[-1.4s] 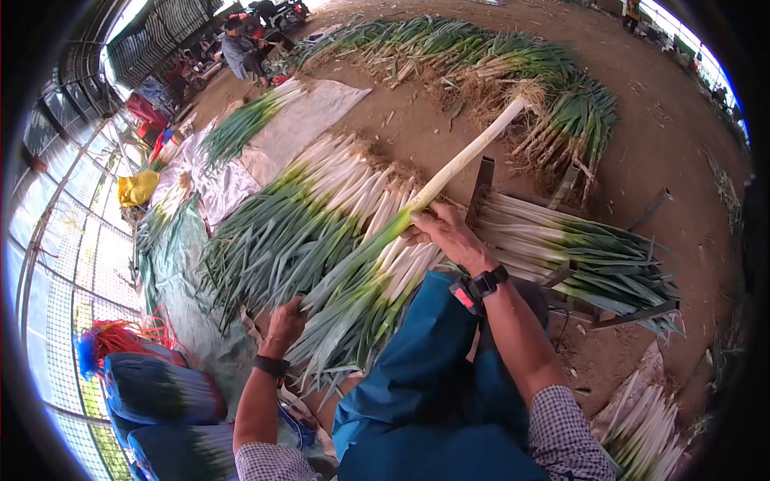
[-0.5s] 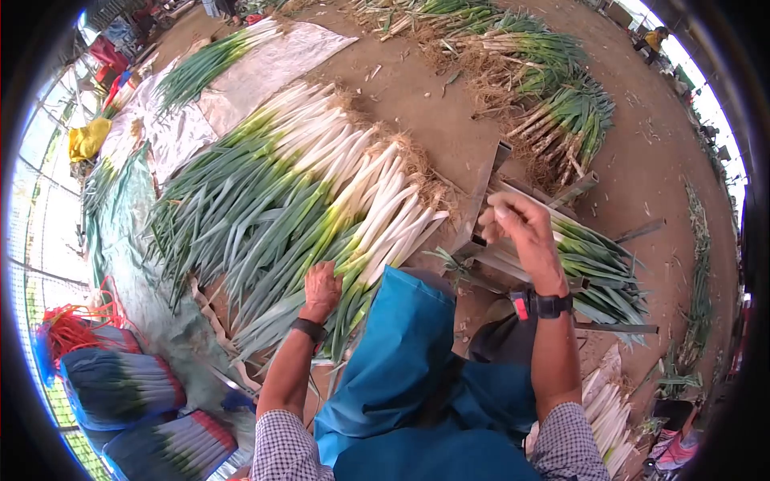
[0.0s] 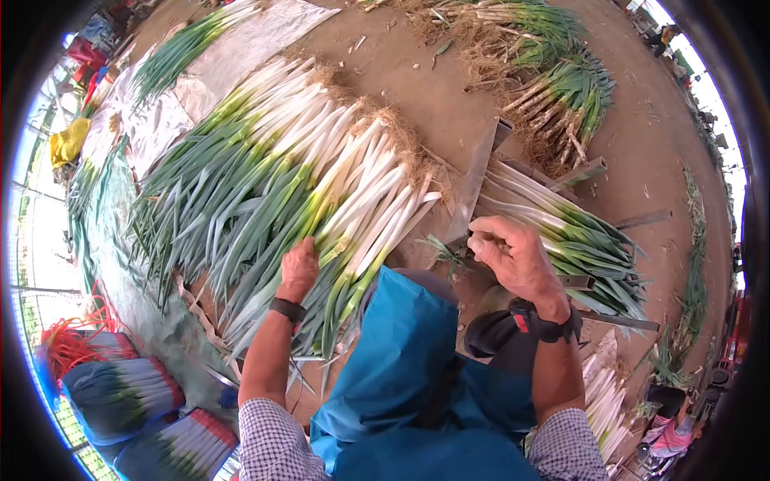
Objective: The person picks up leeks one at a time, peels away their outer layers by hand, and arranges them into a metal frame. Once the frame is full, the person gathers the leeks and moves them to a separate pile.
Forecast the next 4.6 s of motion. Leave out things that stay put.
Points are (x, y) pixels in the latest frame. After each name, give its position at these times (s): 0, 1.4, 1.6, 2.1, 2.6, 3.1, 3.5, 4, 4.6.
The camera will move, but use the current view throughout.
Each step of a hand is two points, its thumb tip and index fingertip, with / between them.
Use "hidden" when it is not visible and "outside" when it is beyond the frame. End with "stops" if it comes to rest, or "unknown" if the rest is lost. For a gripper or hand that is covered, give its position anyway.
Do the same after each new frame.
long leek with green leaves: (313, 216) (294, 212) (294, 212) (294, 212) (294, 212) (294, 212) hidden hidden hidden
slender curved leek: (337, 247) (348, 244) (323, 245) (318, 260) (325, 253) (319, 257) (302, 220) (425, 215) (455, 219)
left hand: (314, 252)/(311, 247) (354, 265)/(346, 258) (326, 253)/(321, 242) (381, 272)/(368, 261) (333, 260)/(336, 259) (329, 260)/(334, 263) (307, 233)/(313, 243) (404, 248)/(404, 227) (403, 255)/(395, 253)
right hand: (475, 243)/(476, 231) (500, 258)/(505, 240) (500, 265)/(503, 247) (497, 262)/(500, 246) (485, 259)/(490, 247) (464, 259)/(472, 250) (456, 260)/(462, 250) (456, 225)/(444, 222) (503, 222)/(482, 220)

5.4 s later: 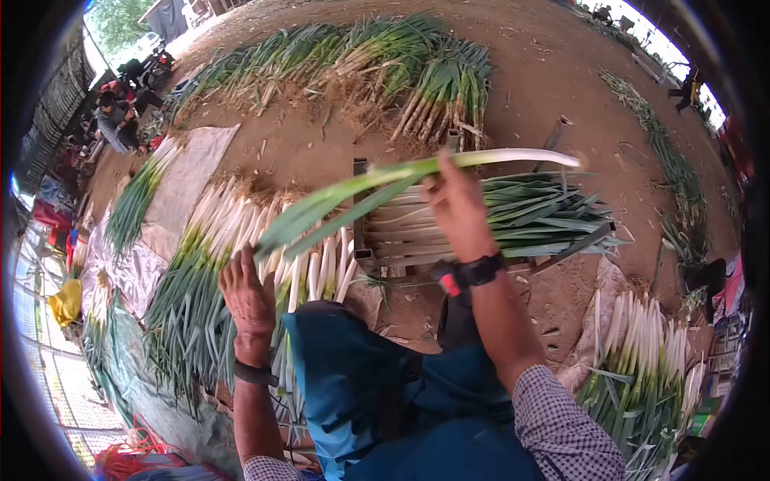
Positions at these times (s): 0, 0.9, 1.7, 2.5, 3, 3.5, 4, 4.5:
slender curved leek: (427, 166) (592, 62) (607, 94) (465, 203) (466, 208) (461, 218) (455, 219) (455, 219)
left hand: (266, 274)/(246, 240) (423, 297)/(422, 290) (413, 259)/(407, 235) (420, 240)/(416, 220) (414, 222)/(412, 210) (414, 223)/(415, 217) (419, 232)/(416, 229) (234, 305)/(227, 293)
right hand: (448, 149)/(441, 160) (583, 65)/(590, 61) (616, 112)/(612, 93) (474, 213)/(475, 214) (466, 210)/(471, 202) (460, 214)/(468, 212) (456, 231)/(461, 206) (483, 194)/(487, 201)

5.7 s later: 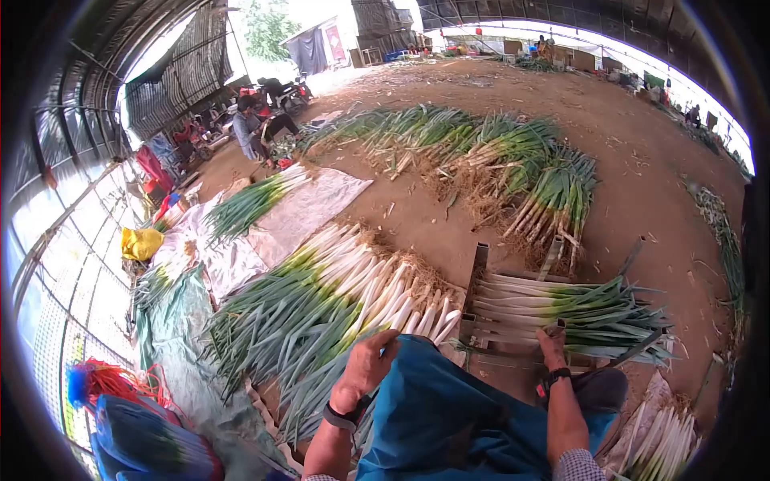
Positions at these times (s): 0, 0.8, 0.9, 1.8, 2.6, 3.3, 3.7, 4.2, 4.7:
thick white-stemmed leek: hidden (370, 359) (370, 359) (376, 348) (380, 315) (549, 255) (716, 193) (615, 279) (561, 293)
left hand: (399, 346)/(397, 333) (364, 377)/(363, 372) (367, 378)/(366, 375) (378, 359)/(371, 355) (390, 323)/(390, 308) (508, 271)/(517, 238) (511, 358)/(518, 347) (521, 315)/(523, 304) (520, 315)/(522, 307)
right hand: (541, 329)/(542, 332) (549, 321)/(557, 309) (564, 297)/(567, 288) (501, 314)/(504, 310) (457, 304)/(456, 299) (612, 240)/(604, 241) unknown

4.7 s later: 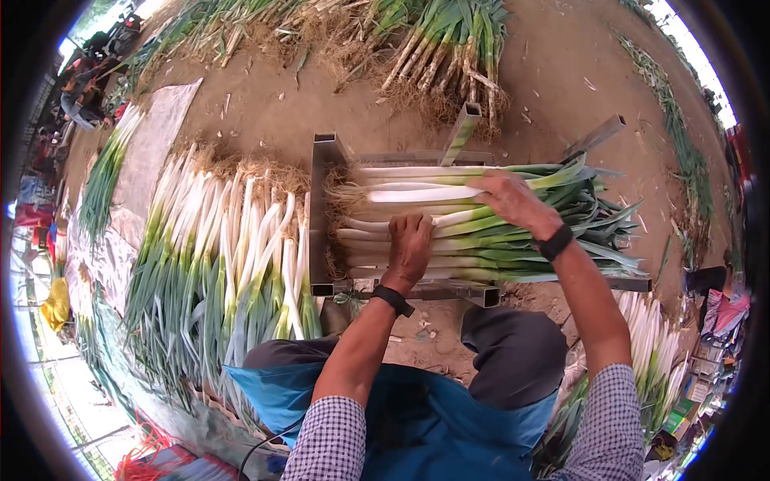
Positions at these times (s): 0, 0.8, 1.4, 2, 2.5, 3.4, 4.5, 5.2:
thick white-stemmed leek: (496, 190) (492, 206) (497, 222) (486, 209) (466, 222) stops
leek with long thin leaves: hidden hidden hidden hidden hidden (224, 297) (204, 301) (195, 294)
leek with bent white stem: hidden hidden hidden hidden hidden (226, 300) (226, 300) (276, 287)
left hand: (432, 230)/(432, 220) (410, 216)/(405, 208) (409, 219)/(404, 212) (410, 210)/(407, 209) (284, 268)/(276, 235) (254, 302)/(241, 291) (217, 301)/(209, 299) (293, 292)/(283, 290)
right hand: (480, 198)/(473, 185) (482, 201)/(489, 200) (490, 224)/(499, 222) (479, 230)/(491, 201) (496, 218)/(497, 196) (418, 255)/(420, 246) (390, 286)/(386, 269) (378, 293)/(376, 273)

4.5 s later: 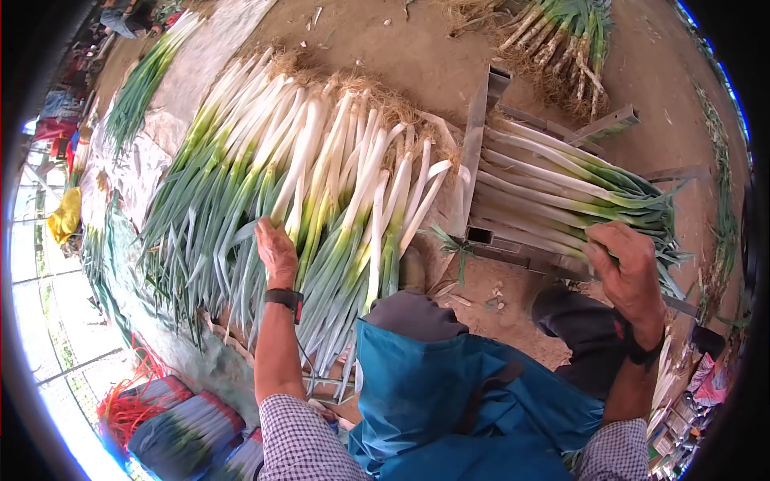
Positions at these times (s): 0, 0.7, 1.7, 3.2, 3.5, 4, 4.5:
leek with bent white stem: (348, 225) (371, 220) (287, 213) hidden hidden hidden hidden
peeled leek with green leaves: hidden (358, 205) (356, 203) (292, 205) (292, 205) (292, 205) hidden
small bunch of leeks: hidden hidden (384, 249) (396, 232) (312, 230) (292, 227) (292, 227)
long white leek with bushy roots: hidden hidden hidden (367, 218) (367, 218) (371, 207) (370, 200)
left hand: (282, 225)/(272, 220) (378, 229)/(366, 225) (355, 214)/(351, 206) (400, 245)/(388, 231) (315, 242)/(308, 230) (375, 209)/(367, 199) (371, 202)/(367, 195)
right hand: (591, 249)/(594, 232) (570, 254)/(573, 232) (574, 277)/(577, 250) (568, 289)/(572, 262) (566, 288)/(570, 263) (562, 288)/(565, 262) (580, 287)/(585, 264)

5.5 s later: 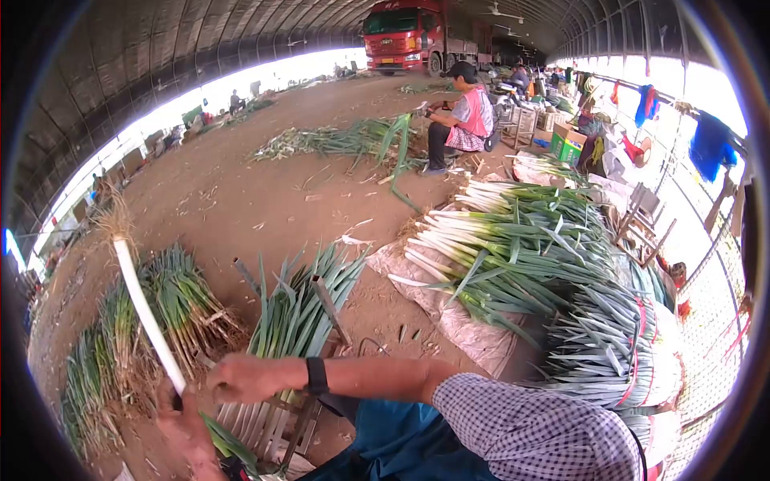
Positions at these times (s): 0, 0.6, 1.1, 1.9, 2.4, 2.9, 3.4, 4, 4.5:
long white leek with bushy roots: (185, 394) (261, 346) (280, 360) (261, 367) (268, 348) (287, 188) (272, 140) (251, 298) (230, 326)
left hand: (187, 391)/(180, 383) (265, 397)/(253, 381) (293, 394)/(277, 387) (288, 400)/(267, 397) (293, 409)/(273, 407) (295, 420)/(287, 419) (319, 429)/(312, 425) (275, 421)/(269, 417) (255, 397)/(248, 392)
right hand: (223, 400)/(220, 389) (252, 364)/(254, 362) (262, 350)/(260, 350) (258, 357)/(246, 362) (263, 335)/(256, 350) (289, 163)/(273, 184) (258, 152)/(263, 137) (250, 308)/(243, 302) (232, 332)/(227, 328)

